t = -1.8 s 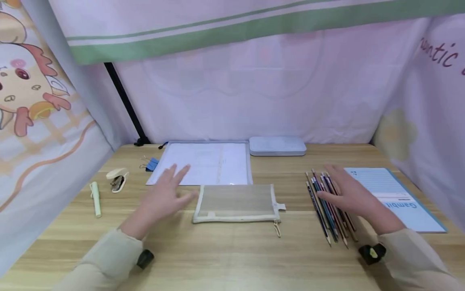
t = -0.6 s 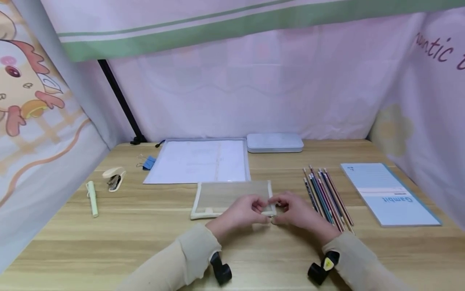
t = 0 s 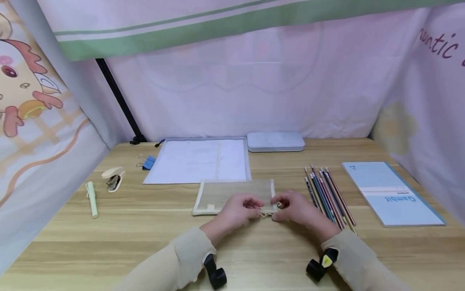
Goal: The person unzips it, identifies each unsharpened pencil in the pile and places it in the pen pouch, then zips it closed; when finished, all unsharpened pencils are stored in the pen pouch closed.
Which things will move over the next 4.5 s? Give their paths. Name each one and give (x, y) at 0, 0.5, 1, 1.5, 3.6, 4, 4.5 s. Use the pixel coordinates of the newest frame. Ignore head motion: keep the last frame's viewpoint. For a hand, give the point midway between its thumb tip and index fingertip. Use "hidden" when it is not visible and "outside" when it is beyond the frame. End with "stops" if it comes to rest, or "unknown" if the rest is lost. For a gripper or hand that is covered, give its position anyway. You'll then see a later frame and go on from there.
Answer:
translucent mesh zipper pen pouch: (234, 196) (240, 197) (235, 196) (239, 197) (234, 210) (238, 213) (241, 206)
pink unsharpened pencil: (341, 196) (341, 196) (341, 196) (341, 196) hidden (280, 192) (255, 199)
left hand: (258, 210) (212, 207) (181, 210) (220, 196) (233, 202) (242, 203) (246, 197)

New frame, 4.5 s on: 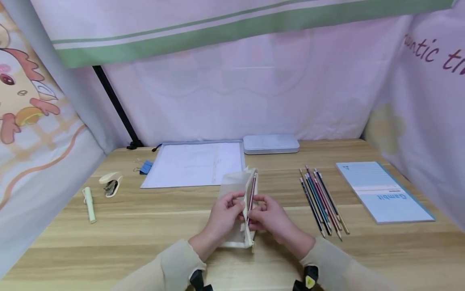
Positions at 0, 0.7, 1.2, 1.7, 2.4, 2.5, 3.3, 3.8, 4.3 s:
tan unsharpened pencil: (335, 206) (335, 206) (335, 205) (329, 194) (250, 197) (250, 197) hidden hidden hidden
pale pink unsharpened pencil: hidden hidden hidden hidden hidden hidden (327, 199) (328, 200) (318, 191)
right hand: (247, 204) (326, 195) (328, 199) (316, 186) (245, 204) (248, 203) (321, 203) (324, 202) (312, 196)

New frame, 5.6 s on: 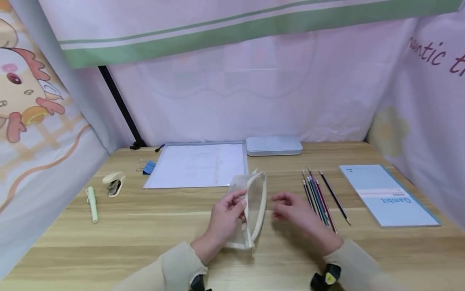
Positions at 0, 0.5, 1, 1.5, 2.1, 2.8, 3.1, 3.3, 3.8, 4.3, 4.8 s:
dark blue unsharpened pencil: (318, 202) (318, 202) (318, 202) (321, 204) (310, 198) (253, 203) (254, 203) hidden hidden hidden hidden
right hand: (270, 203) (312, 201) (315, 204) (318, 205) (305, 196) (247, 211) (247, 214) (246, 213) (301, 197) (312, 202) (316, 204)

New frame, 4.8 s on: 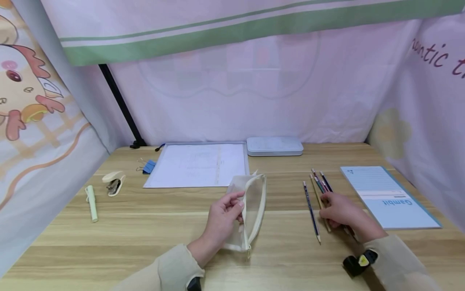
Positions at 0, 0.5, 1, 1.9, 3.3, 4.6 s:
translucent mesh zipper pen pouch: (246, 212) (247, 212) (247, 211) (249, 206) (258, 197) (270, 199)
yellow unsharpened pencil: (320, 203) (285, 196) (260, 203) (253, 198) hidden hidden
left hand: (241, 199) (243, 199) (247, 198) (243, 190) (258, 220) (244, 210)
right hand: (317, 206) (282, 199) (251, 218) (261, 213) (256, 211) (290, 188)

